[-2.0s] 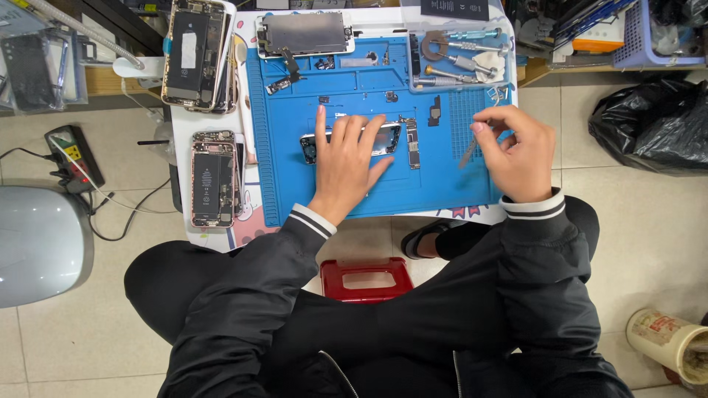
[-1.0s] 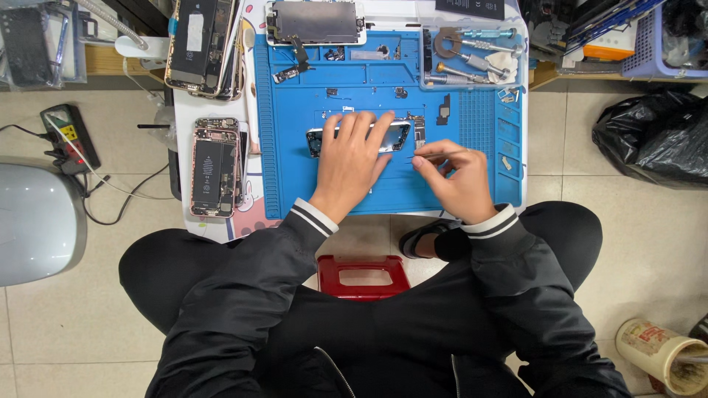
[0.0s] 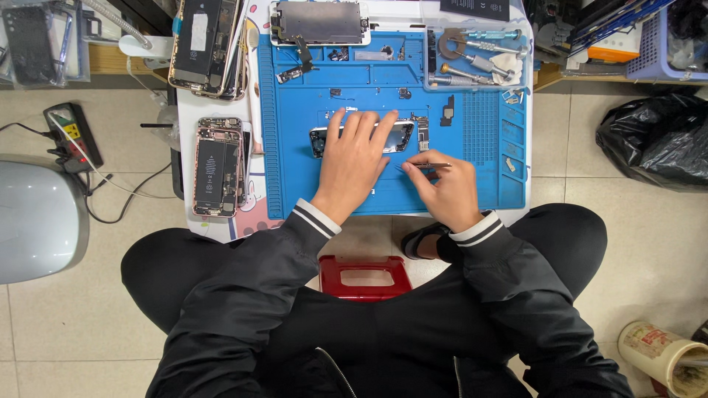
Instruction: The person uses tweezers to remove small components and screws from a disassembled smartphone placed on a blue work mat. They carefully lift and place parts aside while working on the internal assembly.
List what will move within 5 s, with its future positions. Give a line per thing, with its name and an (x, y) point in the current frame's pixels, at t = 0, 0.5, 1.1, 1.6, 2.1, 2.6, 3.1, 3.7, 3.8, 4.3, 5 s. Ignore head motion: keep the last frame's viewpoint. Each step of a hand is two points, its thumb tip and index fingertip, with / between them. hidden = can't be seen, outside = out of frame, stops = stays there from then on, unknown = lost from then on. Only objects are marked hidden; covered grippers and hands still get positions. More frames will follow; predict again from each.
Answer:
metal tweezers: (427, 166) (423, 165) (432, 165) (435, 59) (407, 54) (416, 51) (504, 121) (491, 128) (489, 128) (483, 118) (483, 118)
left hand: (382, 157)/(394, 115) (376, 136)/(394, 117) (376, 133)/(393, 119) (372, 133)/(393, 117) (370, 134)/(393, 116) (373, 140)/(392, 117) (382, 147)/(393, 116) (380, 142)/(393, 120) (378, 141)/(392, 120) (369, 139)/(387, 122) (376, 147)/(382, 116)
right hand: (408, 164)/(405, 163) (406, 163)/(404, 162) (408, 162)/(406, 163) (409, 63)/(407, 64) (387, 59)/(384, 60) (395, 56)/(393, 53) (496, 129)/(494, 102) (500, 130)/(486, 118) (497, 129)/(485, 118) (503, 91)/(498, 72) (491, 68)/(495, 60)

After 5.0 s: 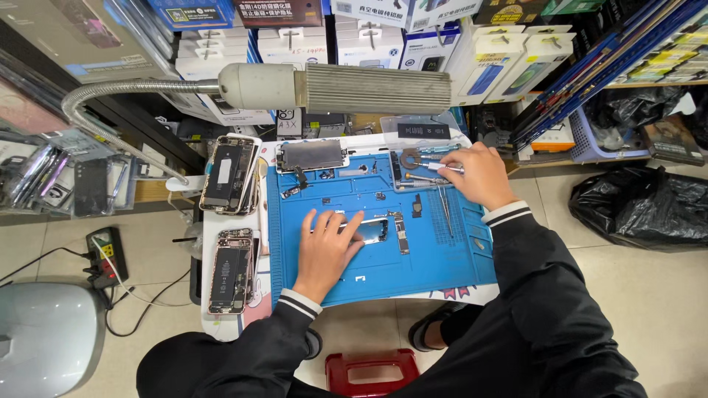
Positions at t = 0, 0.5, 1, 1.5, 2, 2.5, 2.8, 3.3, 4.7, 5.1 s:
silver precision screwdriver: (438, 166) (439, 184) (405, 237) (385, 244) (385, 240) (382, 242) (386, 224) (371, 226) stops
right hand: (442, 172)/(444, 166) (447, 167)/(440, 181) (397, 227)/(405, 238) (383, 249)/(390, 249) (387, 244)/(395, 245) (381, 245)/(388, 250) (382, 217)/(389, 225) (367, 223)/(372, 228) stops

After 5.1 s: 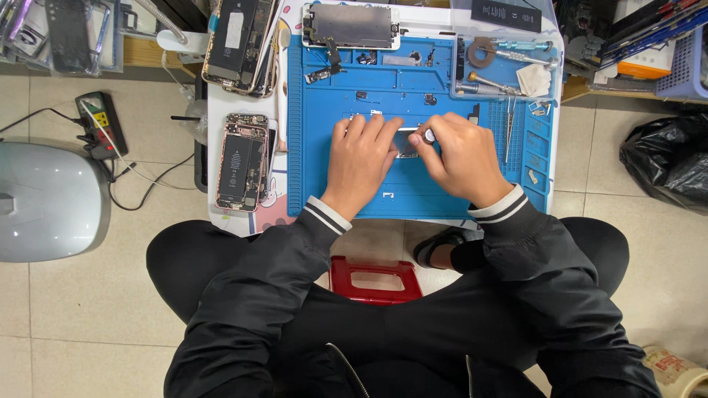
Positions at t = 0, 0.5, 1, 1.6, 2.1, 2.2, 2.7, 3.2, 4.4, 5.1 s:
left hand: (392, 151)/(399, 122) (392, 152)/(399, 122) (393, 154)/(396, 123) (400, 158)/(393, 133) (401, 158)/(390, 136) (402, 157)/(390, 135) (400, 158)/(391, 133) (399, 159)/(393, 131) stops
right hand: (415, 132)/(426, 144) (414, 137)/(422, 143) (406, 126)/(414, 135) (410, 129)/(404, 117) (409, 133)/(401, 115) (407, 133)/(401, 114) (405, 133)/(402, 116) (409, 134)/(404, 118) (411, 134)/(405, 124) (412, 135)/(402, 125)

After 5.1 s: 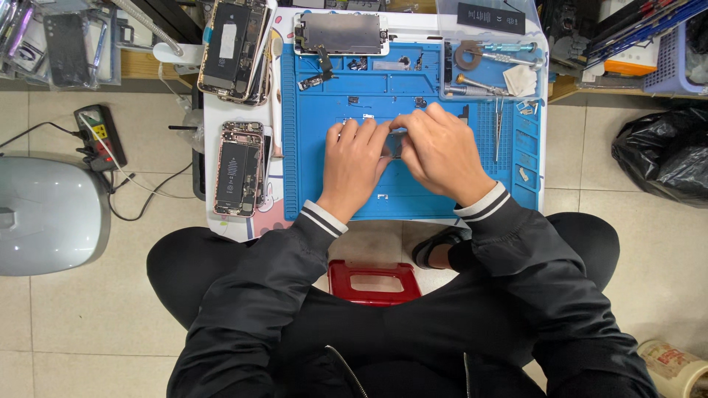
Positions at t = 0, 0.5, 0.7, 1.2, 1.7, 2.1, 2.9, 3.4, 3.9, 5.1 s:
metal tweezers: (498, 128) (498, 128) (498, 128) (498, 128) (498, 128) (498, 128) (498, 128) (498, 128) (503, 132) (437, 167)
silver precision screwdriver: hidden hidden hidden hidden hidden (427, 141) (511, 65) (499, 77) stops
left hand: (388, 157)/(388, 129) (386, 157)/(389, 127) (386, 158)/(391, 127) (384, 158)/(392, 125) (385, 159)/(392, 126) (395, 165)/(393, 125) (403, 163)/(391, 125) (401, 162)/(391, 126) (399, 160)/(392, 125) (392, 156)/(392, 124)
right hand: (404, 136)/(394, 126) (406, 132)/(398, 125) (414, 130)/(404, 122) (420, 136)/(407, 132) (417, 137)/(409, 134) (434, 131)/(425, 126) (521, 65)/(515, 60) (516, 82)/(514, 74) (499, 120)/(498, 118) (414, 169)/(415, 168)

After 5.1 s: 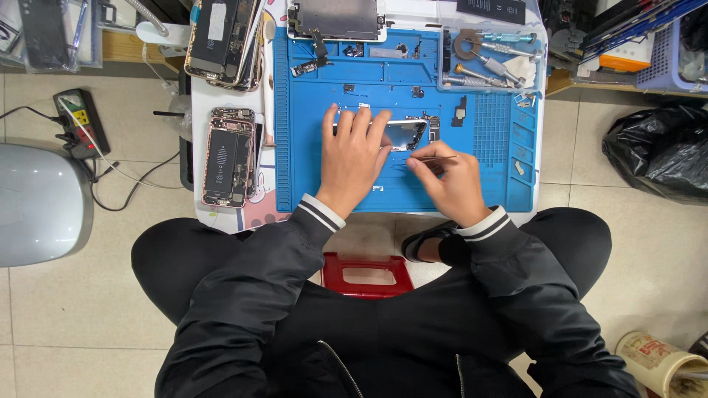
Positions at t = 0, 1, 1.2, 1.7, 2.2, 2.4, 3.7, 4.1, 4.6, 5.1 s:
metal tweezers: (434, 158) (424, 157) (424, 156) (431, 155) (435, 43) (422, 40) (424, 41) (485, 64) (541, 126) (475, 144)
right hand: (410, 160)/(411, 159) (408, 154)/(406, 155) (408, 155)/(405, 156) (406, 155)/(404, 159) (411, 54)/(411, 59) (406, 53)/(407, 59) (404, 52)/(406, 55) (452, 79)/(454, 73) (475, 128)/(478, 124) (435, 149)/(435, 146)

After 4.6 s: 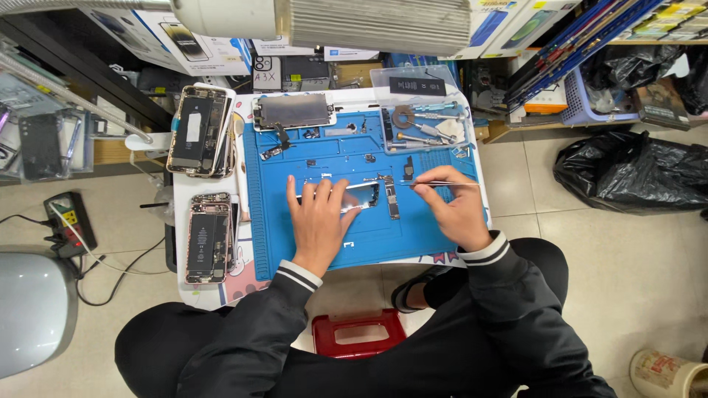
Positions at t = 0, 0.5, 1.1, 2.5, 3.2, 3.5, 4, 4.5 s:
metal tweezers: (439, 184) (397, 203) (376, 208) (377, 210) (378, 215) (380, 213) (386, 211) (396, 132)
right hand: (414, 184)/(416, 180) (386, 205)/(385, 202) (370, 209)/(369, 206) (370, 210)/(369, 210) (372, 217)/(369, 216) (373, 214)/(369, 213) (379, 214)/(376, 213) (381, 137)/(381, 133)

